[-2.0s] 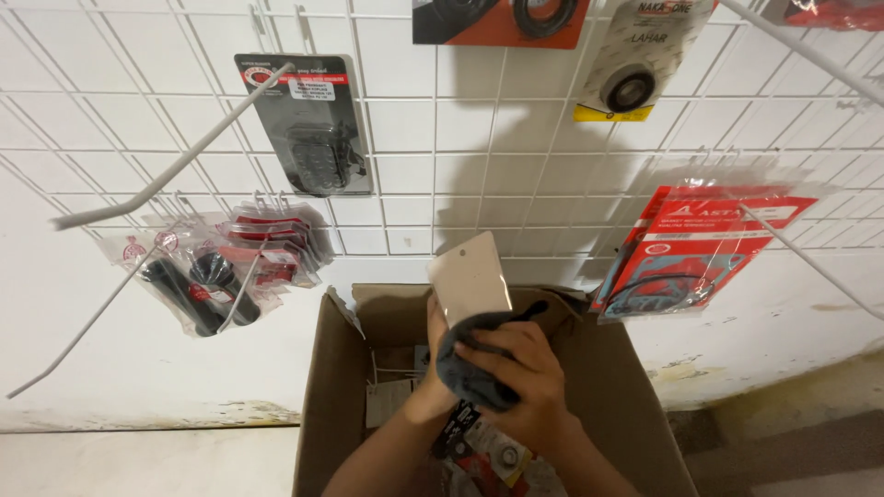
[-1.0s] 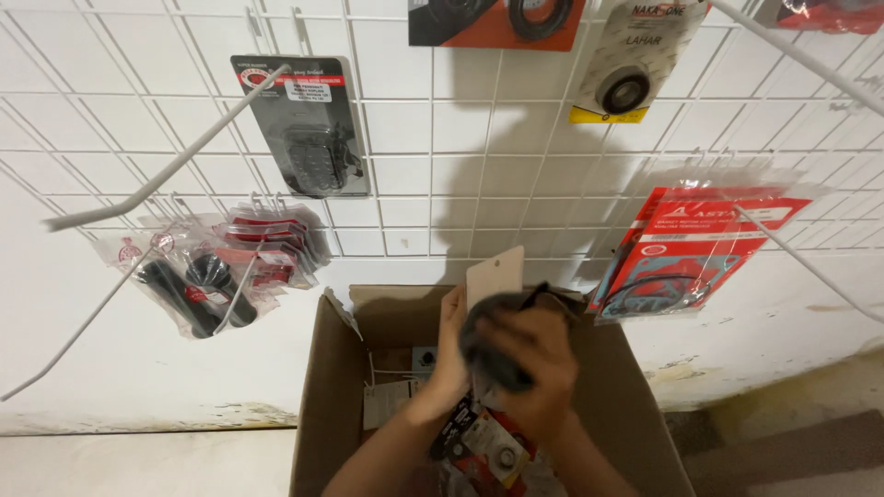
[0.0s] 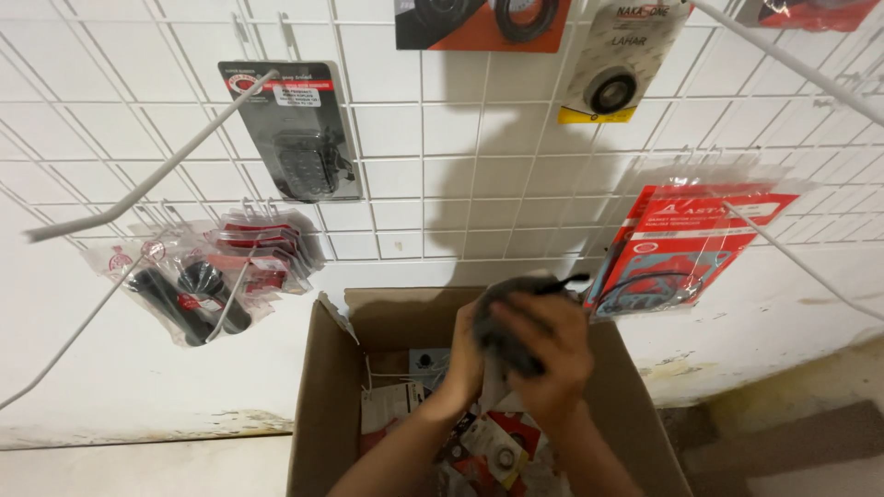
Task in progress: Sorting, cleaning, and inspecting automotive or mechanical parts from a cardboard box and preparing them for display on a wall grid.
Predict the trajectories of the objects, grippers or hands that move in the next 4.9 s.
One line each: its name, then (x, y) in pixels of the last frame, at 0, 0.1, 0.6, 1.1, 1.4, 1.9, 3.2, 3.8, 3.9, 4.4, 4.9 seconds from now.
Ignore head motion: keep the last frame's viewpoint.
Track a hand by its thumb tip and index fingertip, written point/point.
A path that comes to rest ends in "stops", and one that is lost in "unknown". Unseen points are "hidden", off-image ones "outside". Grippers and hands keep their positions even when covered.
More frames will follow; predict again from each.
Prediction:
carded blister pack of springs: (497, 352) (506, 341) (478, 318) (462, 309) (435, 289) (405, 294) (489, 315) (487, 312) (490, 311) (499, 357) (509, 342)
dark grey cleaning cloth: (511, 323) (542, 308) (514, 322) (498, 322) (457, 364) (473, 357) (491, 332) (488, 319) (480, 330) (521, 312) (550, 298)
left hand: (495, 307)/(517, 303) (494, 298)/(519, 293) (440, 292)/(465, 298) (430, 293)/(445, 285) (418, 287)/(427, 272) (397, 297)/(412, 272) (473, 290)/(480, 269) (465, 297)/(469, 275) (478, 291)/(494, 288) (505, 296)/(526, 307) (500, 298)/(524, 299)
right hand: (499, 348)/(497, 310) (536, 325)/(536, 280) (509, 335)/(500, 309) (498, 330)/(487, 313) (453, 386)/(440, 351) (467, 373)/(461, 338) (490, 346)/(480, 321) (483, 361)/(464, 330) (461, 365)/(442, 348) (514, 340)/(499, 320) (545, 311)/(544, 281)

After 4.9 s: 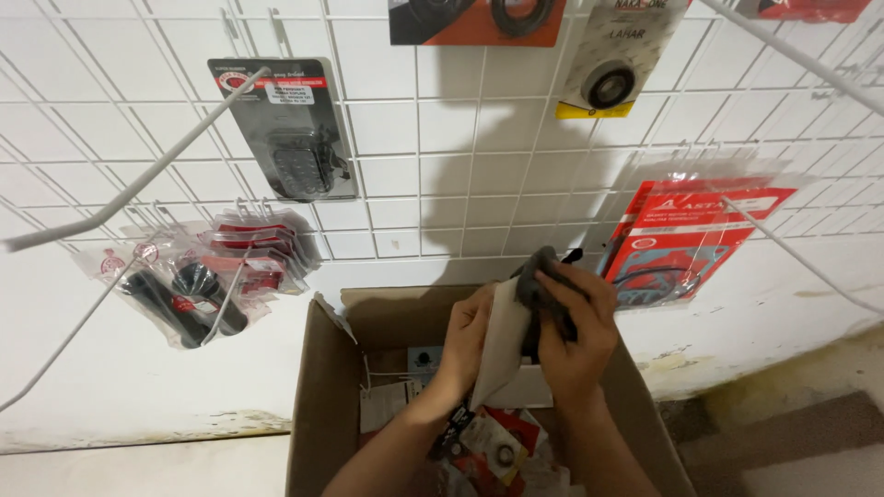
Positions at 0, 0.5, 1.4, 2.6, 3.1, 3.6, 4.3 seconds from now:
carded blister pack of springs: (506, 338) (505, 354) (495, 358) (467, 306) (456, 300) (466, 302) (494, 327)
dark grey cleaning cloth: (546, 294) (535, 310) (518, 312) (467, 346) (478, 342) (480, 339) (504, 330)
left hand: (496, 294)/(519, 295) (519, 311)/(537, 300) (511, 293)/(529, 314) (456, 315)/(464, 301) (408, 312)/(428, 271) (456, 295)/(464, 263) (488, 306)/(500, 287)
right hand: (541, 307)/(539, 277) (531, 336)/(524, 307) (506, 333)/(485, 318) (475, 381)/(448, 350) (480, 364)/(462, 334) (485, 357)/(473, 320) (497, 337)/(496, 293)

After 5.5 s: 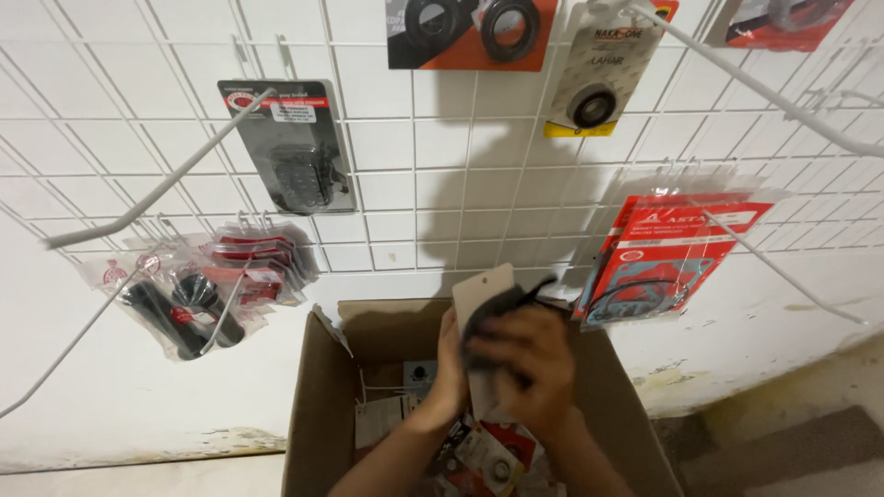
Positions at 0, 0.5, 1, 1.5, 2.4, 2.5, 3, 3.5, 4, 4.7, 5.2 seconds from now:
carded blister pack of springs: (488, 338) (472, 324) (445, 326) (452, 319) (469, 311) (468, 327) (487, 338) (479, 326) (495, 358) (496, 364) (500, 353)
dark grey cleaning cloth: (497, 329) (484, 352) (496, 350) (500, 347) (486, 348) (503, 340) (511, 330) (491, 341) (518, 335) (525, 337) (541, 323)
left hand: (460, 322)/(475, 307) (459, 322)/(470, 300) (442, 312)/(451, 290) (458, 305)/(463, 281) (468, 316)/(470, 288) (469, 316)/(470, 289) (464, 311)/(472, 297) (473, 320)/(470, 295) (509, 333)/(522, 311) (511, 332)/(525, 304) (504, 326)/(520, 301)
right hand: (498, 369)/(475, 349) (467, 408)/(443, 395) (499, 394)/(478, 376) (496, 387)/(480, 368) (482, 396)/(464, 374) (504, 374)/(483, 356) (506, 362)/(491, 337) (481, 372)/(469, 354) (512, 370)/(498, 347) (517, 364)/(507, 343) (543, 343)/(535, 316)

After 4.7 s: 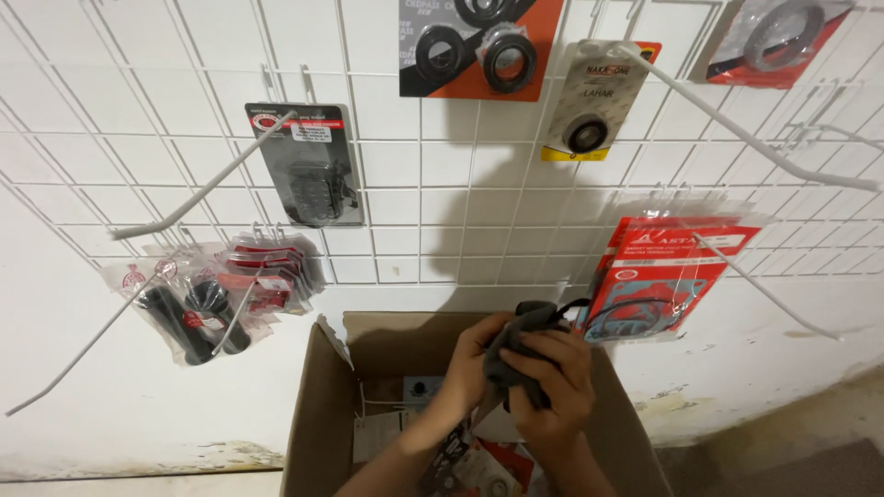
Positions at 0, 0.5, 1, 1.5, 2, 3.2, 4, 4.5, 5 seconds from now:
carded blister pack of springs: (495, 380) (499, 369) (493, 358) (491, 358) (455, 326) (478, 344) (499, 330) (450, 308) (505, 348)
dark grey cleaning cloth: (522, 352) (537, 339) (506, 353) (502, 356) (473, 375) (496, 386) (547, 393) (555, 364) (538, 354)
left hand: (509, 348)/(524, 321) (503, 342)/(519, 317) (483, 325)/(499, 315) (482, 340)/(476, 311) (461, 327)/(446, 295) (466, 323)/(477, 290) (473, 313)/(499, 269) (405, 276)/(446, 238) (465, 325)/(486, 314)
right hand: (514, 378)/(504, 357) (540, 358)/(532, 331) (511, 374)/(494, 350) (501, 374)/(484, 353) (469, 419)/(451, 407) (465, 399)/(489, 335) (557, 337)/(553, 318) (582, 349)/(602, 293) (536, 346)/(529, 317)

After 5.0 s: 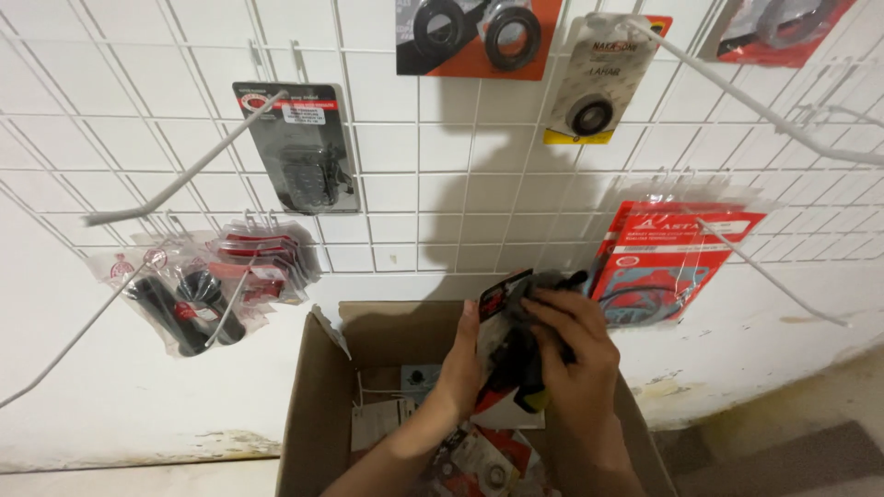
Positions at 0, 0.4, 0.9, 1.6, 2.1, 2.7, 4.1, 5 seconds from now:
carded blister pack of springs: (501, 335) (511, 345) (504, 366) (512, 359) (505, 344) (502, 343) (486, 325) (465, 307)
dark grey cleaning cloth: (536, 342) (542, 339) (532, 339) (534, 350) (542, 340) (524, 336) (534, 357) (489, 386)
left hand: (462, 313)/(483, 301) (494, 308)/(544, 292) (502, 310)/(544, 300) (509, 315)/(542, 305) (491, 300)/(534, 281) (496, 301)/(535, 283) (434, 278)/(485, 280) (419, 282)/(483, 263)
right hand: (534, 334)/(528, 305) (543, 341)/(542, 319) (506, 368)/(499, 350) (520, 361)/(522, 340) (542, 336)/(539, 314) (523, 360)/(504, 338) (530, 339)/(522, 313) (488, 375)/(490, 350)

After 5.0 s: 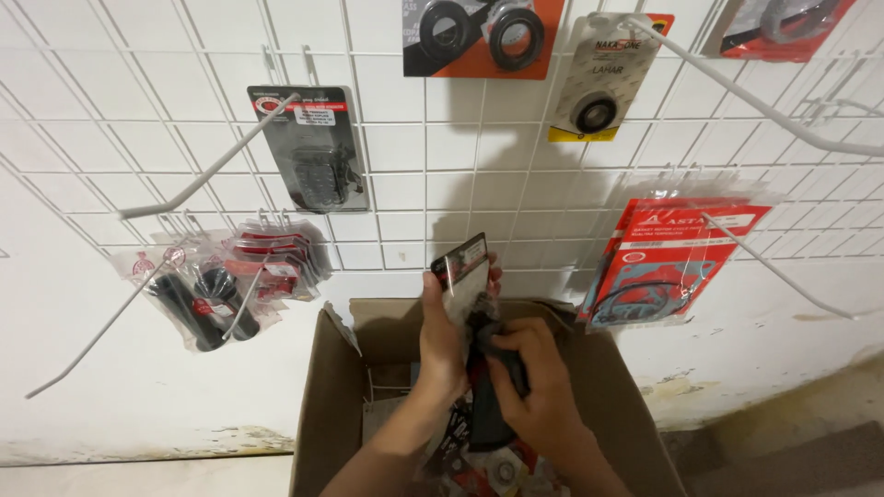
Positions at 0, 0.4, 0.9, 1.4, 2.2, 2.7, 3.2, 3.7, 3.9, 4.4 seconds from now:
carded blister pack of springs: (470, 301) (490, 307) (511, 326) (514, 327) (517, 341) (498, 319) (443, 297) (480, 315) (513, 325) (493, 303)
dark grey cleaning cloth: (495, 380) (508, 373) (525, 360) (538, 361) (547, 344) (524, 336) (501, 383) (544, 370) (540, 353) (521, 362)
left hand: (423, 277)/(487, 258) (449, 274)/(510, 273) (497, 297)/(527, 298) (492, 302)/(530, 284) (513, 310)/(550, 304) (482, 296)/(492, 284) (387, 261)/(464, 250) (429, 257)/(489, 262) (498, 289)/(518, 270) (464, 267)/(506, 261)
right hand: (493, 369)/(495, 344) (498, 376)/(495, 354) (513, 361)/(515, 338) (548, 328)/(557, 306) (552, 319)/(565, 299) (514, 354)/(503, 328) (496, 364)/(488, 347) (529, 332)/(533, 317) (538, 312)/(536, 302) (527, 317)/(523, 304)

